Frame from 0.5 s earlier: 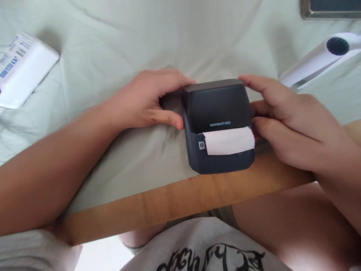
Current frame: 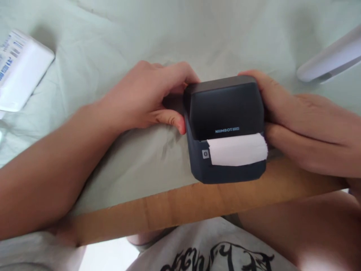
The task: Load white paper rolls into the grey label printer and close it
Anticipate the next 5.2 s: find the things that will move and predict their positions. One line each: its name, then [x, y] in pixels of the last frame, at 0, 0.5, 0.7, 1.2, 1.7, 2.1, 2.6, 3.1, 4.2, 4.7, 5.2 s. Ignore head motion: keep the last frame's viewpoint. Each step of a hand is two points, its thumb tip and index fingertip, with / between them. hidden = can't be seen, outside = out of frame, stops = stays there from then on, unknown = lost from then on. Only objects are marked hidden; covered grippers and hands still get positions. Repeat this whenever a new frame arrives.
grey label printer: [226, 129] [224, 127] [225, 128] [225, 127] [219, 122] [222, 127] [224, 130] [222, 127] [221, 125] [222, 126] [222, 130]
white paper roll with narrow core: hidden hidden hidden hidden hidden [220, 117] [224, 116] outside [289, 90] stops
white paper roll with wide core: [333, 59] [333, 59] [333, 59] [333, 59] [333, 59] [333, 59] [333, 59] [333, 59] [333, 59] outside [245, 100]
left hand: [212, 110]/[195, 91] [216, 126]/[197, 89] [209, 115]/[198, 88] [204, 114]/[199, 88] [194, 138]/[198, 80] [195, 138]/[200, 82] [205, 149]/[206, 65] [201, 146]/[204, 65] [203, 145]/[199, 67] [203, 139]/[197, 70] [203, 144]/[197, 73]
right hand: [245, 119]/[220, 88] [246, 119]/[220, 79] [246, 118]/[223, 74] [249, 122]/[221, 77] [239, 116]/[230, 68] [289, 37]/[287, 27] [225, 116]/[219, 98] [282, 99]/[303, 98] unknown

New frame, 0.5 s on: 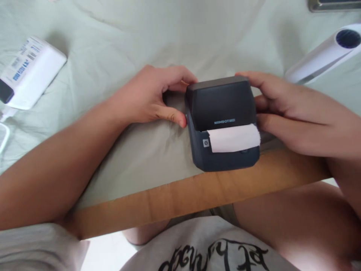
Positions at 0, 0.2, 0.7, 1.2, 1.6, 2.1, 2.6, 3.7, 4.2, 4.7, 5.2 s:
white paper roll with narrow core: hidden hidden hidden hidden [218, 113] [222, 114] [341, 80] [276, 87] stops
white paper roll with wide core: [324, 56] [324, 56] [324, 56] [324, 56] [324, 56] [324, 56] [324, 56] [324, 56] [353, 46] [238, 93] [214, 114]
left hand: [214, 117]/[197, 90] [208, 109]/[198, 89] [204, 109]/[198, 89] [195, 128]/[198, 82] [196, 127]/[199, 84] [205, 132]/[205, 68] [201, 132]/[203, 68] [203, 132]/[199, 70] [203, 127]/[197, 73] [203, 131]/[197, 75] [202, 125]/[203, 66]
right hand: [242, 116]/[218, 80] [242, 115]/[221, 76] [245, 120]/[219, 79] [235, 111]/[226, 71] [269, 42]/[269, 36] [223, 115]/[217, 98] [272, 96]/[291, 96] unknown

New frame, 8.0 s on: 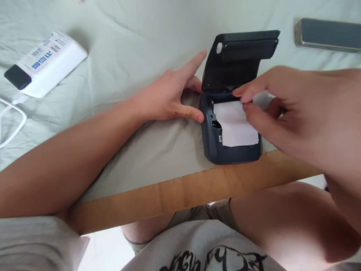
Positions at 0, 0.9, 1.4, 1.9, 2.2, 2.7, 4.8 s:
white paper roll with narrow core: [263, 99] [263, 99] [263, 99] [263, 99] [272, 112] [271, 110] [234, 118]
white paper roll with wide core: [234, 119] hidden hidden hidden [312, 86] stops
left hand: [210, 123]/[208, 52] [223, 125]/[219, 60] [227, 119]/[214, 74] [221, 124]/[206, 74] [214, 121]/[203, 73] [212, 123]/[204, 73] [222, 119]/[213, 65]

